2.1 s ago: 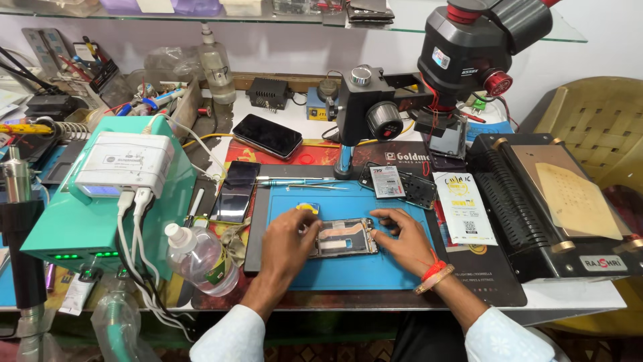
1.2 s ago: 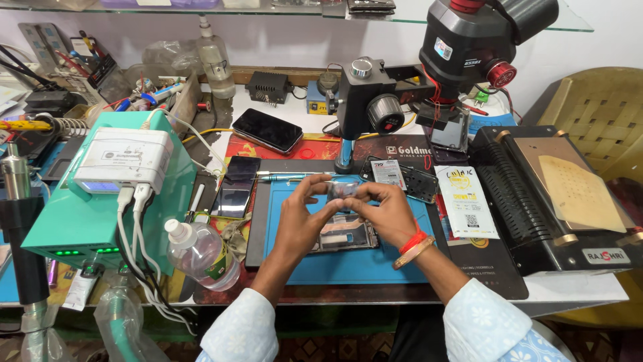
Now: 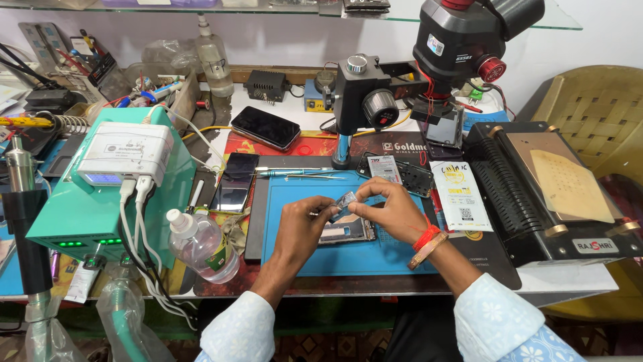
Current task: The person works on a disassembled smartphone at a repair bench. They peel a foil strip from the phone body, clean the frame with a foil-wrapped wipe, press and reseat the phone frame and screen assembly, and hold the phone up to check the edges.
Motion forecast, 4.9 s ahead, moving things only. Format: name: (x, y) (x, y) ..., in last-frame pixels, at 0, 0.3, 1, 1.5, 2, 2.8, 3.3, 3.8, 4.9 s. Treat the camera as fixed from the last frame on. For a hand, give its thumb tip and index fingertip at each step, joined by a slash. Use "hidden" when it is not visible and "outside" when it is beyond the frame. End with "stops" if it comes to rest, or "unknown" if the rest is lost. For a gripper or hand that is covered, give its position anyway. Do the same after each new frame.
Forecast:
small silver, blue and yellow foil packet: (344, 203) (350, 199) (350, 205) (360, 206) (373, 192) (381, 187) (386, 180) (390, 180) (426, 158)
left hand: (337, 209)/(334, 202) (339, 207)/(338, 201) (337, 207)/(338, 201) (349, 209)/(351, 203) (362, 190)/(359, 185) (367, 182)/(363, 187) (362, 177)/(360, 182) (369, 177)/(368, 178) (416, 155)/(411, 148)
right hand: (351, 207)/(356, 207) (364, 189)/(359, 201) (361, 200)/(350, 203) (368, 205)/(360, 211) (371, 201)/(376, 201) (383, 197)/(382, 195) (421, 165)/(404, 181) (411, 183)/(402, 190) (423, 157)/(434, 144)

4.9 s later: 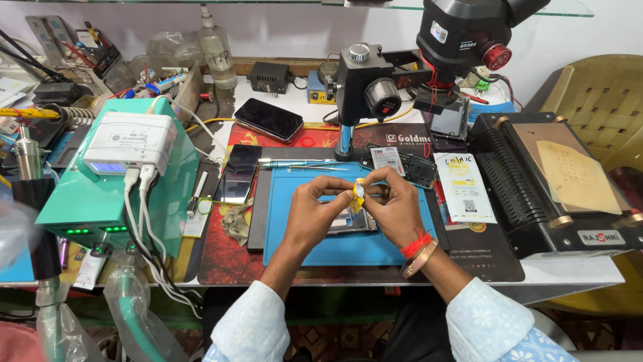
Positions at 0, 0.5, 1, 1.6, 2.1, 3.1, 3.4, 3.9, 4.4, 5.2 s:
small silver, blue and yellow foil packet: (358, 195) (357, 192) (354, 198) (352, 197) (346, 192) (349, 182) (347, 184) (342, 187) (345, 197) (341, 188)
left hand: (350, 194)/(350, 187) (355, 193)/(352, 185) (351, 199)/(347, 198) (346, 190)/(346, 194) (344, 193)/(341, 183) (343, 192)/(339, 185) (340, 191)/(339, 186) (339, 190)/(338, 183) (344, 196)/(341, 183) (323, 181)/(331, 188)
right hand: (358, 193)/(366, 184) (355, 192)/(353, 191) (356, 199)/(358, 194) (355, 191)/(357, 198) (353, 195)/(352, 190) (354, 193)/(357, 190) (356, 189)/(355, 188) stops

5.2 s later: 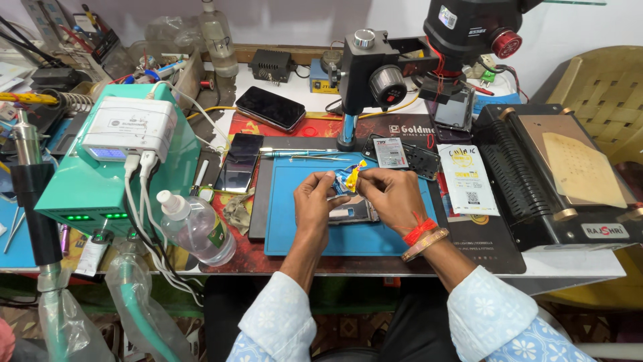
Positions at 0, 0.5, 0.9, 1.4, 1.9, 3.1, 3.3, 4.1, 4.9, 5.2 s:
small silver, blue and yellow foil packet: (348, 179) (345, 182) (330, 172) (331, 175) (330, 178) (335, 180) (339, 182) (338, 196) (350, 201) (360, 190)
tiny torn foil scrap: hidden hidden (369, 158) (372, 179) (386, 203) (391, 206) hidden hidden hidden hidden
left hand: (329, 172)/(337, 179) (332, 175)/(341, 182) (315, 165)/(324, 171) (320, 170)/(329, 172) (331, 182)/(334, 178) (338, 188)/(343, 179) (347, 196)/(352, 185) (354, 209)/(359, 198) (368, 216)/(372, 206) (352, 203)/(359, 200)
right hand: (360, 182)/(359, 178) (357, 185)/(358, 184) (375, 165)/(373, 163) (374, 182)/(371, 179) (387, 205)/(388, 200) (410, 190)/(401, 192) (394, 195)/(389, 200) (407, 185)/(393, 178) (371, 209)/(362, 199) (376, 209)/(370, 204)

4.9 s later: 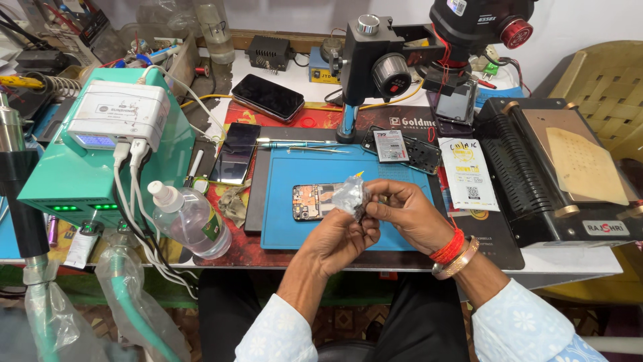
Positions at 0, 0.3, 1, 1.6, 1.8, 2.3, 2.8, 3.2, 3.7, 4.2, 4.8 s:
disassembled smartphone frame: (330, 201) (330, 201) (330, 201) (330, 201) (330, 201) (330, 201) (330, 201) (329, 200) (315, 194) (312, 200) (310, 202)
small silver, blue and yellow foil packet: (350, 196) (360, 185) (360, 190) (362, 188) (363, 181) (372, 177) (391, 187) (377, 208) (360, 206) (356, 206) (352, 205)
left hand: (368, 212)/(372, 202) (351, 198)/(359, 196) (355, 181)/(354, 174) (357, 184)/(365, 186) (348, 183)/(362, 180) (373, 189)/(376, 186) (352, 208)/(346, 189) (331, 227)/(340, 189) (326, 217)/(321, 180) (324, 220)/(319, 183) (322, 221)/(317, 185)
right hand: (371, 206)/(362, 195) (376, 205)/(370, 200) (374, 204)/(372, 203) (372, 196)/(364, 197) (372, 185)/(360, 179) (382, 184)/(381, 166) (399, 188)/(393, 188) (389, 206)/(382, 201) (365, 203)/(362, 198) (357, 204)/(358, 199) (352, 205)/(353, 199)

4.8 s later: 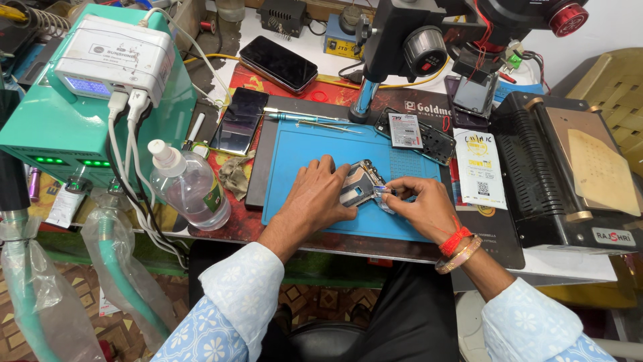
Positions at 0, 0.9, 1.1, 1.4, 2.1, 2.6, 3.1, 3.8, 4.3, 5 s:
disassembled smartphone frame: (346, 190) (339, 192) (343, 193) (348, 195) (348, 197) (345, 198) (355, 192) (406, 184) (377, 190) (369, 195)
small silver, blue and yellow foil packet: (384, 197) (378, 193) (381, 193) (382, 194) (383, 195) (388, 196) (390, 199) (426, 201) (400, 191) (392, 190)
left hand: (348, 212)/(346, 169) (345, 212)/(342, 170) (347, 213)/(343, 170) (348, 214)/(344, 173) (350, 216)/(345, 175) (350, 216)/(345, 172) (350, 215)/(350, 163) (362, 209)/(357, 141) (354, 213)/(348, 143) (354, 215)/(347, 146)
right hand: (385, 197)/(385, 190) (380, 196)/(381, 187) (383, 195)/(384, 186) (383, 198)/(384, 189) (383, 199)/(383, 190) (391, 195)/(391, 188) (399, 200)/(393, 195) (440, 200)/(433, 194) (406, 194)/(404, 184) (394, 196)/(393, 186)

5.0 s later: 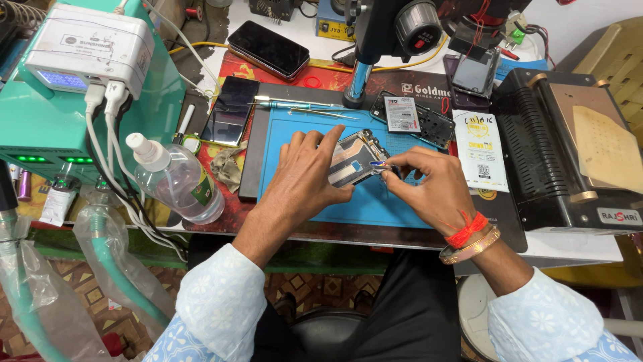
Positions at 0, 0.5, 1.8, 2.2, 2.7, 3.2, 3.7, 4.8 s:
disassembled smartphone frame: (341, 165) (341, 168) (339, 168) (335, 170) (325, 196) (318, 203) (326, 214) (320, 221)
small silver, blue and yellow foil packet: (384, 169) (388, 175) (381, 169) (387, 170) (394, 178) (395, 183) (404, 185) (422, 193)
left hand: (347, 195)/(338, 126) (346, 197)/(338, 129) (345, 196)/(336, 130) (342, 199)/(335, 135) (334, 222)/(345, 171) (329, 224)/(358, 195) (336, 227)/(362, 205) (330, 233)/(353, 209)
right hand: (385, 175)/(385, 165) (390, 179)/(390, 165) (386, 175)/(383, 166) (394, 170)/(389, 162) (404, 177)/(400, 175) (407, 181)/(399, 178) (416, 183)/(407, 178) (436, 206)/(437, 201)

